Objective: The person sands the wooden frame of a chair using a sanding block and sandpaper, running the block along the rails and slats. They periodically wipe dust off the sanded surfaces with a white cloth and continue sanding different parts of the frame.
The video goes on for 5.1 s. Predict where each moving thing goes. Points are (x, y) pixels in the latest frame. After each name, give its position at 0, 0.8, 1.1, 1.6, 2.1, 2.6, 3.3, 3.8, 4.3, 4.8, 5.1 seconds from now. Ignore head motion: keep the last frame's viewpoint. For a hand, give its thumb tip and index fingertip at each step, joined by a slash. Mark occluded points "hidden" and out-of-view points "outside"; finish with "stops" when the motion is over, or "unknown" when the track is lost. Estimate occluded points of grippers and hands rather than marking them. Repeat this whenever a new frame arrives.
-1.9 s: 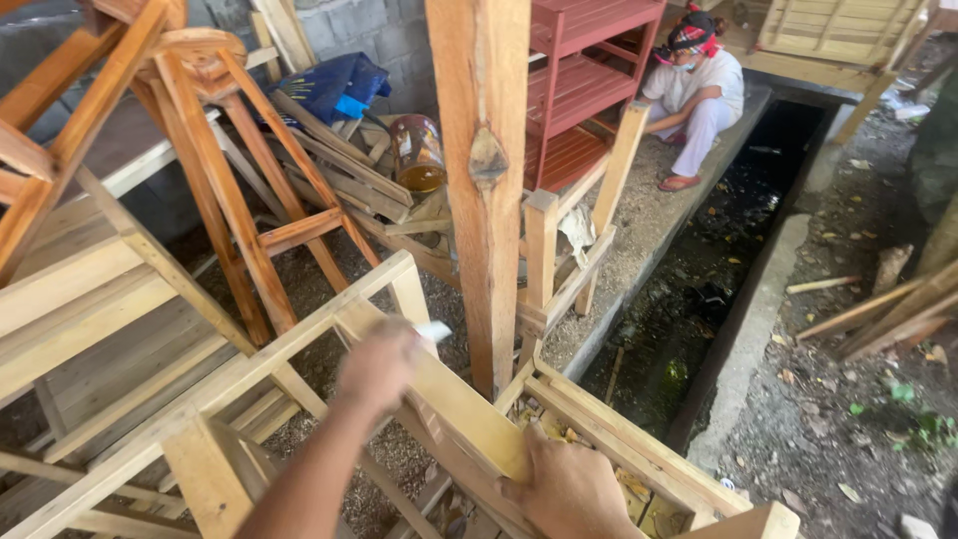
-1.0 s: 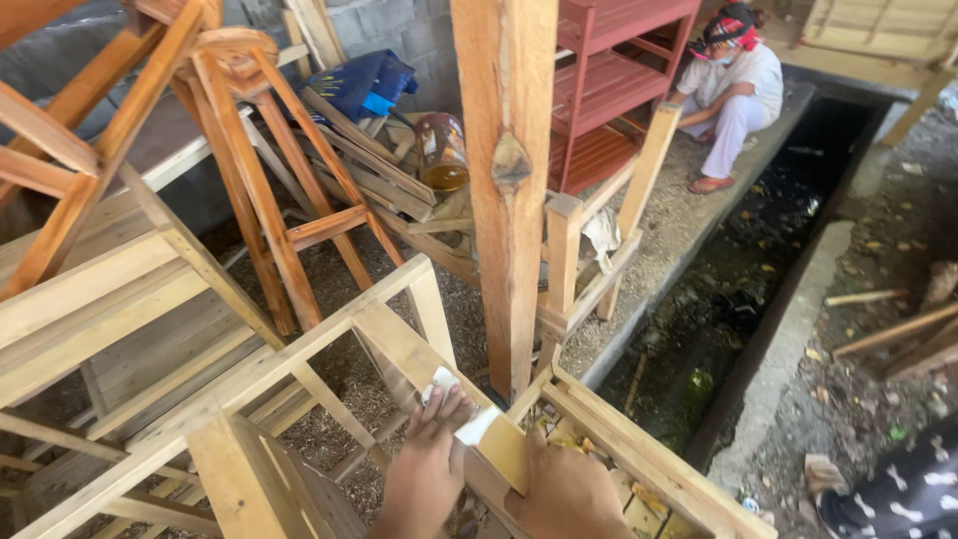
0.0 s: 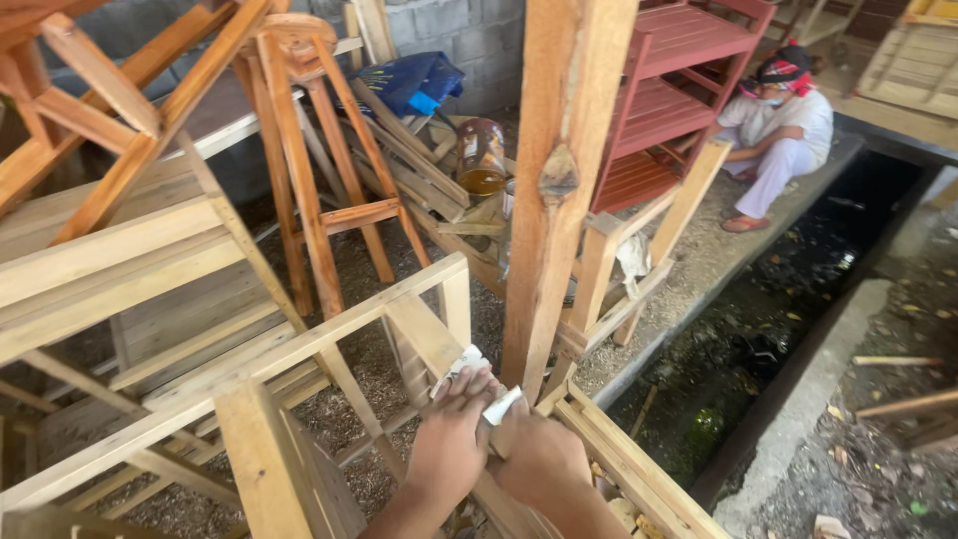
folded white sandpaper: (482, 388) (471, 403) (406, 306) (413, 313) (423, 311) (399, 306) (472, 363) (452, 364) (444, 340) (454, 342) (453, 352)
left hand: (484, 398)/(485, 365) (464, 409)/(467, 361) (414, 313)/(411, 290) (415, 332)/(408, 293) (421, 325)/(412, 306) (405, 309)/(400, 283) (464, 364)/(459, 338) (448, 370)/(439, 337) (437, 360)/(427, 334) (447, 365)/(435, 329) (449, 375)/(429, 335)
right hand: (488, 462)/(517, 423) (486, 437)/(504, 401) (488, 442)/(506, 389) (486, 444)/(504, 402) (487, 443)/(505, 406) (485, 445)/(500, 379) (471, 445)/(498, 398) (486, 442)/(503, 387) (482, 445)/(502, 401) (485, 445)/(502, 394) (490, 448)/(508, 403)

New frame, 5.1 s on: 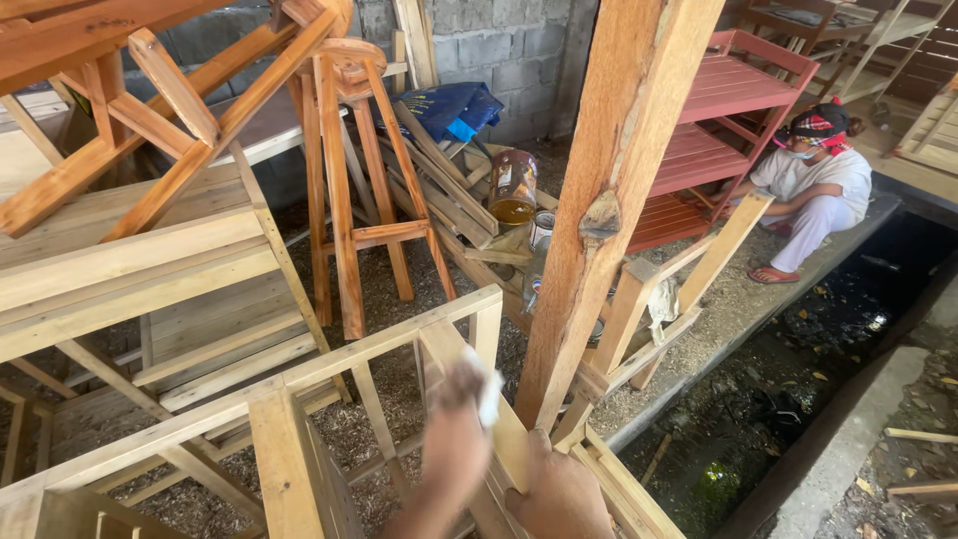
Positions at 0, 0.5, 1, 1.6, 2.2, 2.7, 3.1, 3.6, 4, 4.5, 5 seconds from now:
folded white sandpaper: (485, 389) (472, 397) (439, 370) (506, 464) (438, 341) (554, 483) (526, 438) (529, 437) outside (605, 513) outside
left hand: (480, 414)/(462, 369) (482, 415)/(456, 371) (448, 365)/(453, 365) (507, 452)/(497, 438) (448, 342)/(450, 341) (553, 502)/(519, 448) (540, 457)/(515, 414) (546, 451)/(543, 449) outside/(606, 536) (627, 538)/(592, 508) outside
right hand: (518, 497)/(539, 451) (527, 462)/(533, 421) (526, 462)/(529, 427) (530, 455)/(528, 452) (536, 454)/(534, 427) (557, 451)/(533, 429) outside/(619, 509) outside/(647, 524) outside/(637, 511) outside/(630, 507) outside

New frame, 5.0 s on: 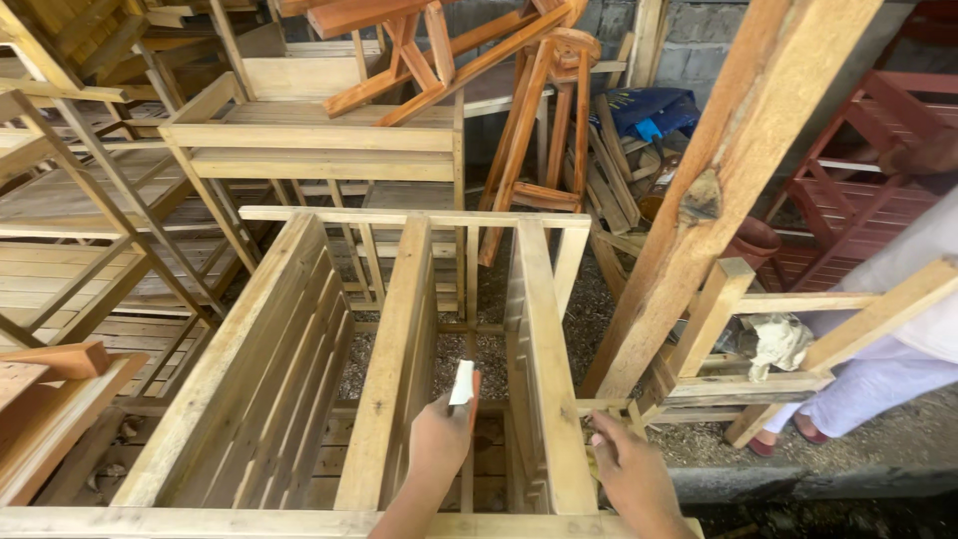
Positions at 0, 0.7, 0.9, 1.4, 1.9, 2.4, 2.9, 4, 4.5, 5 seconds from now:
folded white sandpaper: (464, 383) (552, 392) (573, 448) (584, 428) (568, 390) (561, 335) (547, 435) (551, 432) (544, 448) (544, 399)
left hand: (464, 406)/(463, 401) (555, 427)/(556, 430) (568, 452)/(537, 428) (579, 456)/(557, 424) (579, 438)/(569, 396) (552, 363)/(552, 337) (544, 453)/(553, 423) (526, 433)/(554, 417) (506, 422)/(546, 406) (521, 390)/(538, 379)
right hand: (595, 434)/(595, 411) (595, 451)/(584, 423) (597, 455)/(590, 447) (599, 464)/(583, 443) (598, 456)/(584, 432) (591, 443)/(585, 423) (578, 441)/(575, 413) (587, 427)/(583, 414) (585, 410)/(580, 449) (553, 433)/(560, 438)

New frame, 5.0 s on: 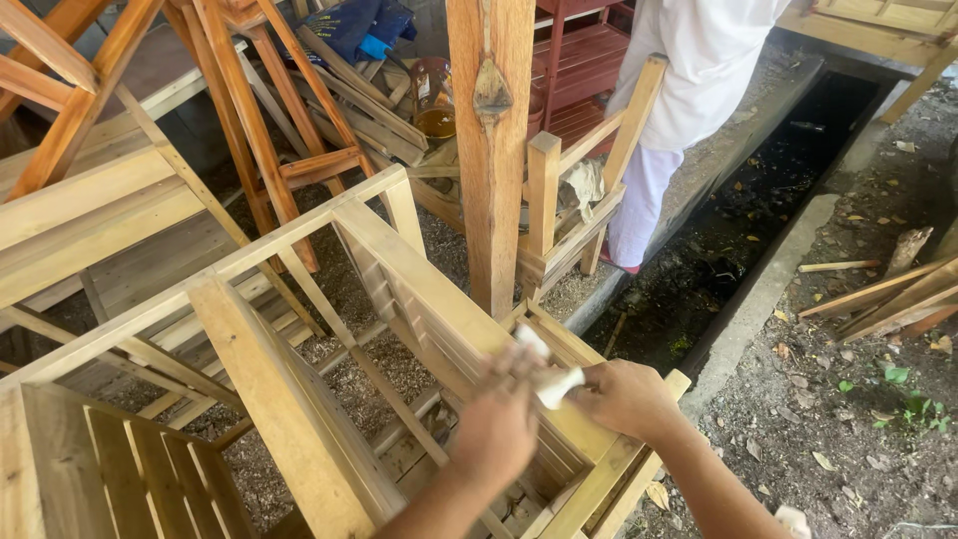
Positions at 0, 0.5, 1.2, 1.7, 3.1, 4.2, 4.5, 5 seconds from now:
folded white sandpaper: (546, 371) (505, 345) (565, 409) (471, 343) (508, 375) (544, 403) (468, 342) (510, 369)
left hand: (521, 380)/(525, 358) (489, 362)/(487, 331) (542, 414)/(553, 384) (469, 370)/(464, 348) (515, 387)/(525, 365) (522, 415)/(542, 389) (457, 346)/(464, 322) (508, 389)/(515, 352)
right hand: (569, 393)/(569, 390) (568, 402)/(565, 385) (584, 421)/(584, 388) (610, 394)/(609, 362) (635, 423)/(599, 388) (628, 418)/(594, 389) (630, 417)/(594, 389) (637, 418)/(601, 389)

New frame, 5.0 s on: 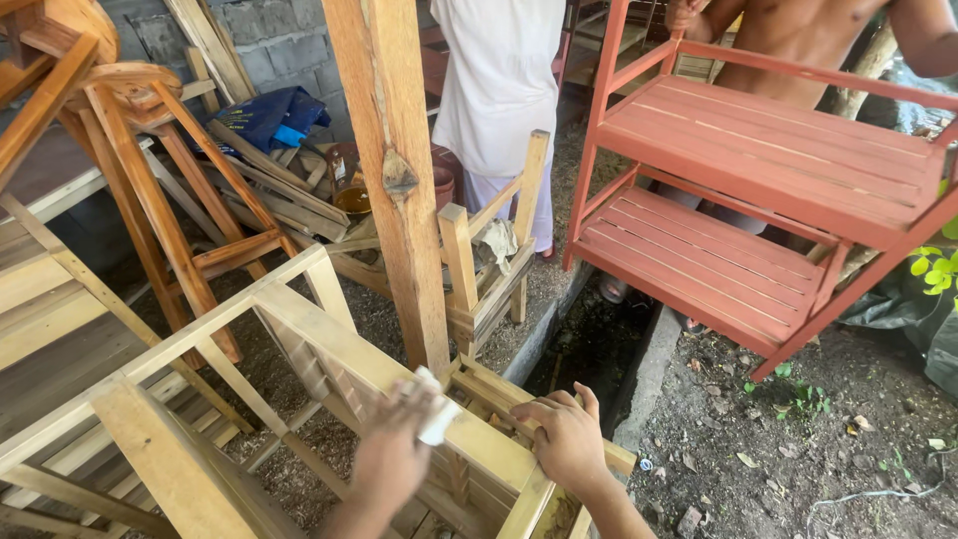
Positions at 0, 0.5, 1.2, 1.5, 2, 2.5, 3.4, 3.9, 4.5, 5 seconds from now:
folded white sandpaper: (436, 410) (409, 384) (473, 438) (442, 430) (547, 494) (549, 496) (572, 449) (566, 455) (433, 400) (432, 396)
left hand: (436, 428)/(439, 394) (407, 411)/(412, 381) (451, 453)/(470, 433) (434, 445)/(459, 426) (542, 511)/(545, 464) (553, 505)/(544, 463) (565, 473)/(566, 434) (549, 491)/(557, 447) (445, 411)/(436, 381) (416, 412)/(422, 394)
right hand: (547, 432)/(515, 413) (540, 428)/(509, 416) (529, 414)/(513, 402) (534, 407)/(520, 400) (541, 399)/(520, 391) (550, 388)/(522, 387) (560, 380)/(529, 383) (547, 378)/(521, 385) (538, 400)/(519, 397) (533, 408)/(522, 400)

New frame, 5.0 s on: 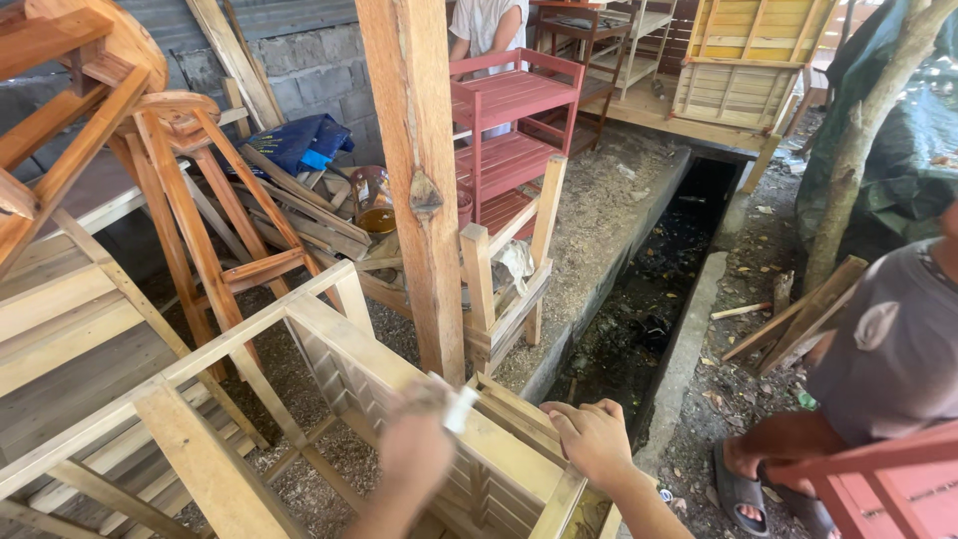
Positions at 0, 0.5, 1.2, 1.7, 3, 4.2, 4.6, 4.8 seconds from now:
folded white sandpaper: (457, 406) (462, 412) (548, 498) (498, 446) (457, 455) (527, 479) (488, 435) (546, 496)
left hand: (442, 421)/(446, 404) (455, 429)/(454, 409) (527, 489)/(539, 474) (493, 454)/(509, 436) (461, 463)/(478, 444) (508, 482)/(527, 457) (470, 447)/(482, 420) (543, 510)/(549, 487)
right hand: (557, 420)/(546, 413) (556, 414)/(547, 414) (561, 413)/(545, 413) (564, 414)/(546, 417) (559, 413)/(549, 421) (553, 423)/(560, 440) stops

